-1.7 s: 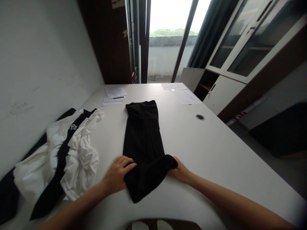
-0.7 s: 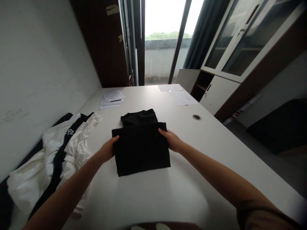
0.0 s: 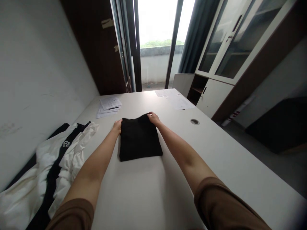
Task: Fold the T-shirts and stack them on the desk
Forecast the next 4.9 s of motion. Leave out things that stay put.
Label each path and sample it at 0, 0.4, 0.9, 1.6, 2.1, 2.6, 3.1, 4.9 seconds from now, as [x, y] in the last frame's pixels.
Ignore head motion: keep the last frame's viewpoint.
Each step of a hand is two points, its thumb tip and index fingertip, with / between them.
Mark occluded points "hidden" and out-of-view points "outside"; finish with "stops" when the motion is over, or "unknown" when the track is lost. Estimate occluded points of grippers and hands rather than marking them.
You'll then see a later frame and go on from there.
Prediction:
black T-shirt: [140, 138] [140, 140] [140, 138] [139, 140] [140, 137] [138, 138] [142, 136] [199, 131]
plain white T-shirt: [73, 160] [73, 160] [73, 160] [73, 160] [73, 160] [73, 160] [73, 160] [82, 171]
right hand: [148, 115]/[148, 115] [145, 120]/[145, 117] [141, 130]/[142, 124] [145, 132]/[147, 128] [150, 129]/[155, 124] [149, 132]/[150, 126] [154, 128]/[151, 124] [147, 143]/[145, 142]

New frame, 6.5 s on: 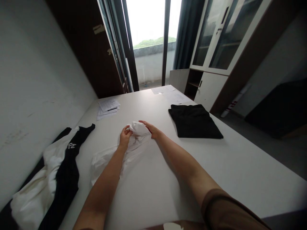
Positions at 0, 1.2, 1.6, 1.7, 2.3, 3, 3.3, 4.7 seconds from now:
left hand: [133, 131]/[130, 126] [128, 130]/[127, 127] [133, 133]/[133, 129] [133, 133]/[133, 130] [133, 134]/[132, 132] [132, 131]/[131, 133] [132, 133]/[131, 132] [138, 136]/[137, 133]
right hand: [142, 123]/[139, 122] [146, 122]/[148, 124] [146, 123]/[147, 124] [147, 122]/[147, 124] [144, 125]/[142, 121] [141, 128]/[144, 129] [148, 122]/[150, 124] [151, 118]/[153, 122]

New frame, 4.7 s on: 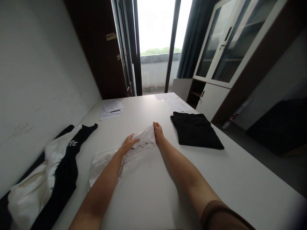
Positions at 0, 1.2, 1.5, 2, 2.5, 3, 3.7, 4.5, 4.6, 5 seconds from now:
plain white T-shirt: [129, 156] [128, 155] [126, 155] [125, 151] [128, 148] [128, 148] [129, 150] [137, 159] stops
left hand: [139, 139]/[139, 136] [129, 132]/[127, 129] [128, 127]/[127, 125] [134, 135]/[135, 123] [120, 123]/[120, 121] [112, 121]/[111, 120] [126, 134]/[125, 134] [142, 148]/[141, 148] [142, 143]/[143, 140] [136, 142]/[135, 134]
right hand: [154, 122]/[155, 127] [142, 133]/[142, 133] [143, 135]/[143, 133] [151, 116]/[149, 115] [143, 118]/[144, 122] [146, 123]/[150, 127] [160, 123]/[161, 124] [161, 127]/[161, 125] [160, 127]/[160, 124] [147, 130]/[146, 128]

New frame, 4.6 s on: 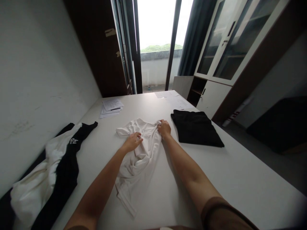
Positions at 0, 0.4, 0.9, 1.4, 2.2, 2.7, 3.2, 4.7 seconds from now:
plain white T-shirt: [137, 155] [137, 156] [129, 154] [128, 152] [133, 150] [140, 153] [140, 153] [135, 161]
left hand: [142, 141]/[142, 138] [136, 140]/[135, 133] [122, 135]/[120, 129] [114, 135]/[113, 130] [157, 189]/[155, 182] [166, 172]/[164, 179] [137, 183]/[137, 178] [109, 155]/[112, 153]
right hand: [160, 125]/[160, 122] [147, 128]/[146, 126] [141, 133]/[142, 132] [141, 134]/[142, 128] [142, 132]/[143, 125] [140, 131]/[142, 124] [141, 130]/[142, 125] [140, 134]/[141, 128]

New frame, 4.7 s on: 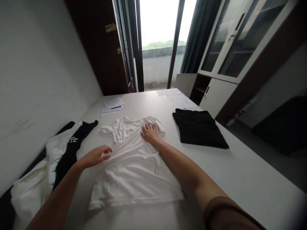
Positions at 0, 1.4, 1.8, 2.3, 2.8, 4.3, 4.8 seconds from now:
plain white T-shirt: [136, 160] [135, 153] [136, 158] [135, 159] [133, 159] [133, 156] [133, 154]
left hand: [109, 154]/[112, 152] [155, 147]/[155, 139] [155, 158]/[155, 147] [158, 163]/[159, 151] [150, 153]/[152, 143] [139, 132]/[140, 127] [149, 136]/[149, 129]
right hand: [141, 133]/[142, 127] [167, 116]/[168, 116] [176, 116]/[175, 115] [158, 122]/[160, 120] [152, 115]/[152, 116] [152, 135]/[154, 135] [159, 162]/[157, 157]

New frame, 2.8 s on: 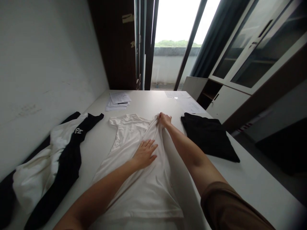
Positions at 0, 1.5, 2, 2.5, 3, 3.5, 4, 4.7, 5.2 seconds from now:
left hand: [157, 156]/[159, 146] [145, 132]/[147, 127] [156, 138]/[156, 131] [156, 134]/[154, 128] [155, 133]/[155, 127] [165, 173]/[167, 159] [143, 142]/[145, 137] [101, 126]/[97, 126] [97, 124]/[97, 123]
right hand: [161, 117]/[160, 117] [159, 137]/[162, 138] [166, 167]/[164, 162] [173, 179]/[166, 176] [170, 170]/[167, 171] [157, 129]/[158, 125] [170, 123]/[170, 121] [175, 123]/[176, 123] [171, 121]/[171, 122]

